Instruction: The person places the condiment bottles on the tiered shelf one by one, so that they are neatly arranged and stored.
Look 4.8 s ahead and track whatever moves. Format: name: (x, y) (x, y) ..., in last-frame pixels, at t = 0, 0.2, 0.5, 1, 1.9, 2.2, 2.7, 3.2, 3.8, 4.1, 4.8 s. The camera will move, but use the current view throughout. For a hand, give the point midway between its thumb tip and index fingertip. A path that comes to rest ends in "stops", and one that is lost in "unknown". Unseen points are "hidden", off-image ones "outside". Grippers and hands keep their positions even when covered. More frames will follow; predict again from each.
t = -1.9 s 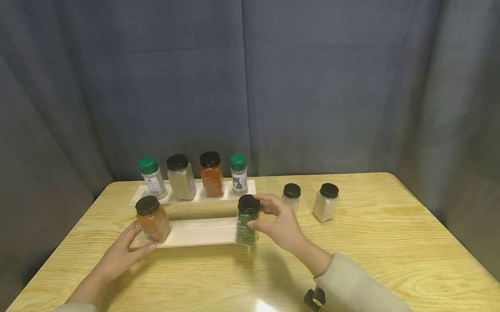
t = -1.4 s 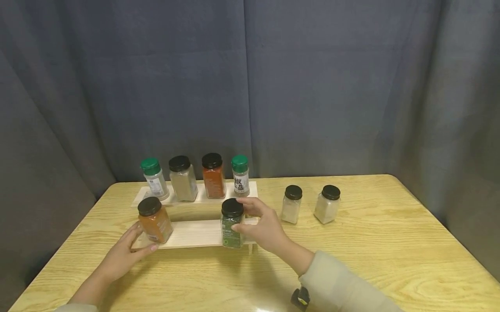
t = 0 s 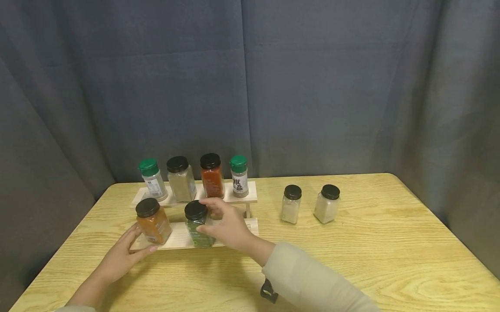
green herb jar with black lid: (199, 225) (194, 224) (189, 223) (181, 221) stops
right hand: (203, 211) (198, 211) (193, 209) (187, 209) (187, 209) (197, 207) (220, 205) (249, 201) (291, 195) (309, 196) (333, 197)

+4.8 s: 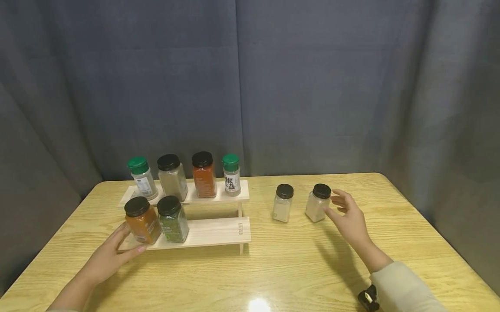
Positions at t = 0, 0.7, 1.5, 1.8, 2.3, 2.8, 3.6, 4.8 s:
white powder jar with black lid: (318, 203) (318, 203) (317, 203) (318, 203) (321, 202) (321, 202) (296, 211) (243, 220)
right hand: (325, 196) (321, 193) (319, 192) (320, 192) (324, 189) (323, 189) (299, 198) (249, 206)

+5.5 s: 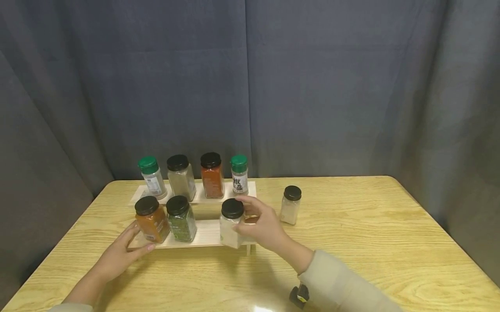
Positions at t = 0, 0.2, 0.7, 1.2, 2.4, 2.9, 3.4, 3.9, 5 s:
white powder jar with black lid: (232, 224) (228, 224) (220, 223) (215, 221) (211, 219) stops
right hand: (236, 209) (232, 210) (224, 210) (220, 207) (217, 205) (215, 204) (223, 202) (240, 202) (296, 195)

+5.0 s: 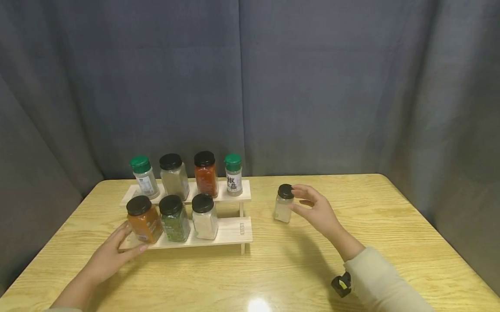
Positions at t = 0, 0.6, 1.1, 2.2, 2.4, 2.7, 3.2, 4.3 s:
slim beige powder jar with black lid: (284, 204) (284, 204) (284, 204) (284, 203) (285, 204) (286, 207) (281, 209) (250, 216)
right hand: (290, 193) (293, 192) (289, 191) (285, 191) (286, 192) (286, 194) (281, 197) (253, 202)

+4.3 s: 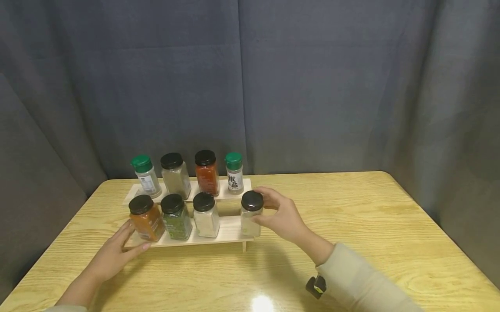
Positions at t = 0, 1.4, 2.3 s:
slim beige powder jar with black lid: (251, 214) (234, 215) (234, 215)
right hand: (254, 201) (236, 202) (236, 201)

